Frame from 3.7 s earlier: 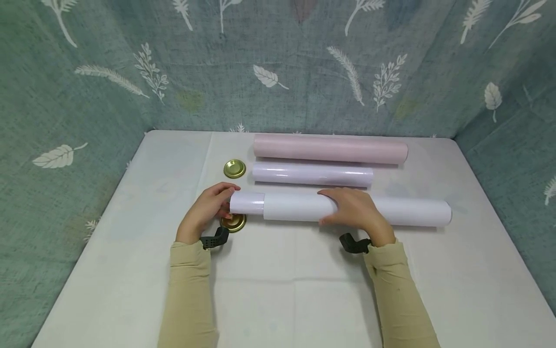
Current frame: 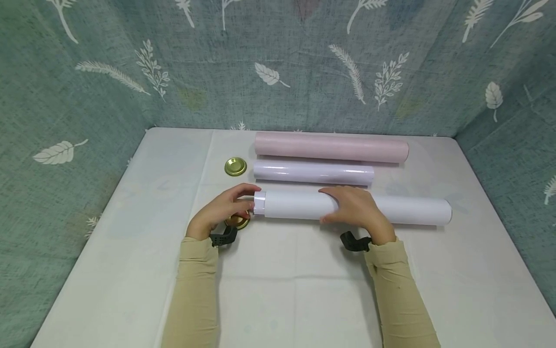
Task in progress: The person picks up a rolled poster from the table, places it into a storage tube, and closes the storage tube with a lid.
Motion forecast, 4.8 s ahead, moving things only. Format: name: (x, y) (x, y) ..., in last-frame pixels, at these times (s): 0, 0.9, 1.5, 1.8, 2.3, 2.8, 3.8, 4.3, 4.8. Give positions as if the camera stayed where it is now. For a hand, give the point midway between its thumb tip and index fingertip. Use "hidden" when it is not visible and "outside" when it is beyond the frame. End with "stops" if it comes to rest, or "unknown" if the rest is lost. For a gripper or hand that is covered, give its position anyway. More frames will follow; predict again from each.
gold metal lid: (238, 219) (238, 219) (238, 219) (238, 219) (238, 219) (238, 219) (238, 219) (233, 212) (240, 207)
left hand: (247, 197) (251, 198) (253, 198) (254, 198) (255, 199) (255, 199) (238, 182) (233, 196) (240, 205)

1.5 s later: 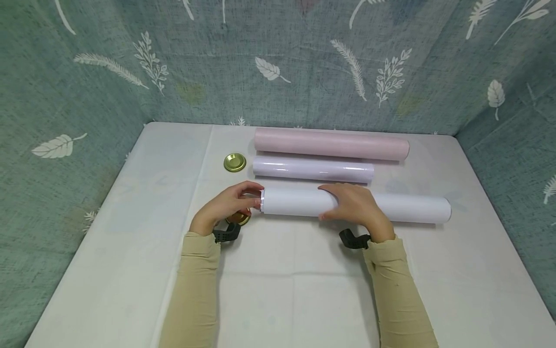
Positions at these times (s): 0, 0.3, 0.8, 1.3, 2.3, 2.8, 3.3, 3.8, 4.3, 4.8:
gold metal lid: (239, 217) (239, 217) (239, 217) (239, 217) (239, 217) (233, 209) (240, 204) (240, 194) stops
left hand: (252, 195) (253, 195) (254, 196) (255, 195) (237, 179) (232, 193) (239, 202) (236, 192) stops

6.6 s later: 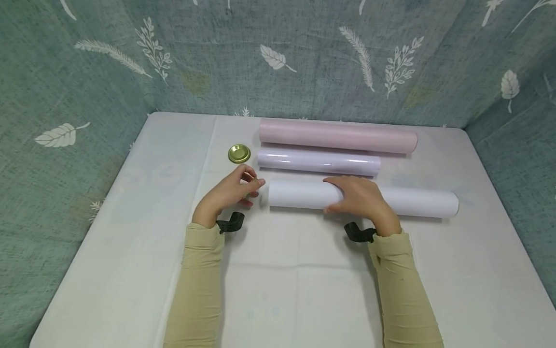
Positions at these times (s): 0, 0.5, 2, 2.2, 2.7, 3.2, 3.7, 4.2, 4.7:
white storage tube: (363, 199) (363, 198) (358, 197) (358, 197) (356, 195) stops
gold metal lid: (248, 188) (252, 185) (260, 187) (260, 187) (260, 183) (261, 178) (259, 178) (256, 183) (256, 184)
left hand: (250, 179) (256, 186) (265, 186) (266, 185) (268, 180) (270, 173) (269, 174) (266, 178) (264, 180)

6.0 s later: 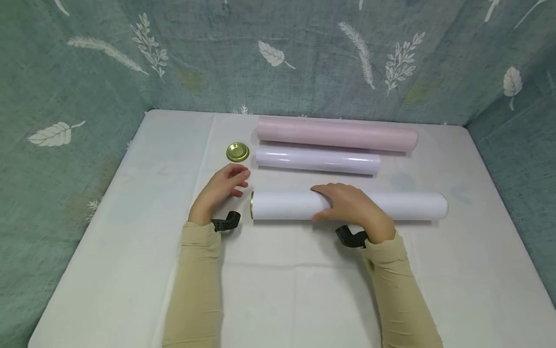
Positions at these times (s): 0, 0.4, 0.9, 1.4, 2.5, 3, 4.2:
glossy lavender rolled poster: (317, 159) (317, 159) (317, 159) (317, 161) (310, 165) (304, 166) (274, 159)
left hand: (238, 171) (239, 164) (244, 157) (250, 163) (242, 163) (235, 160) (209, 144)
right hand: (302, 204) (305, 201) (307, 196) (309, 195) (321, 134) (320, 128) (328, 136)

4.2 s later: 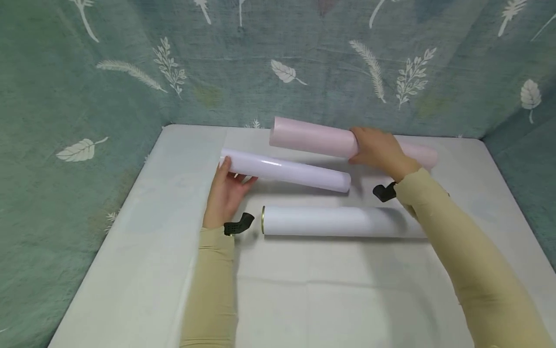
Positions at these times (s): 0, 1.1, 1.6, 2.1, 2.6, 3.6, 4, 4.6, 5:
glossy lavender rolled poster: (286, 171) (273, 170) (272, 167) (266, 163) (265, 162) (268, 169) (257, 168) (243, 165) (240, 164)
pink storage tube: (354, 145) (397, 173) (401, 176) (402, 177) (401, 178) (407, 181) (405, 179) stops
left hand: (223, 157) (225, 155) (224, 156) (220, 153) (219, 150) (229, 161) (221, 159) (209, 158) (204, 158)
right hand: (340, 149) (382, 174) (382, 175) (382, 175) (383, 177) (385, 178) (385, 177) (382, 179) (380, 179)

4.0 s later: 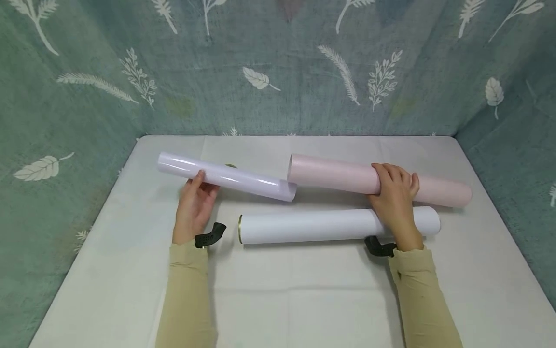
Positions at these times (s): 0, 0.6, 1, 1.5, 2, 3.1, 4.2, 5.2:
glossy lavender rolled poster: (228, 177) (215, 174) (211, 174) (208, 172) (214, 172) (219, 172) (220, 169) (219, 160)
pink storage tube: (379, 181) (377, 182) (376, 181) (373, 182) (372, 182) (372, 183) (366, 183) (363, 181)
left hand: (194, 169) (181, 169) (177, 168) (172, 168) (177, 169) (184, 169) (181, 161) (181, 153)
right hand: (360, 179) (357, 181) (355, 181) (354, 182) (352, 182) (352, 184) (349, 182) (347, 181)

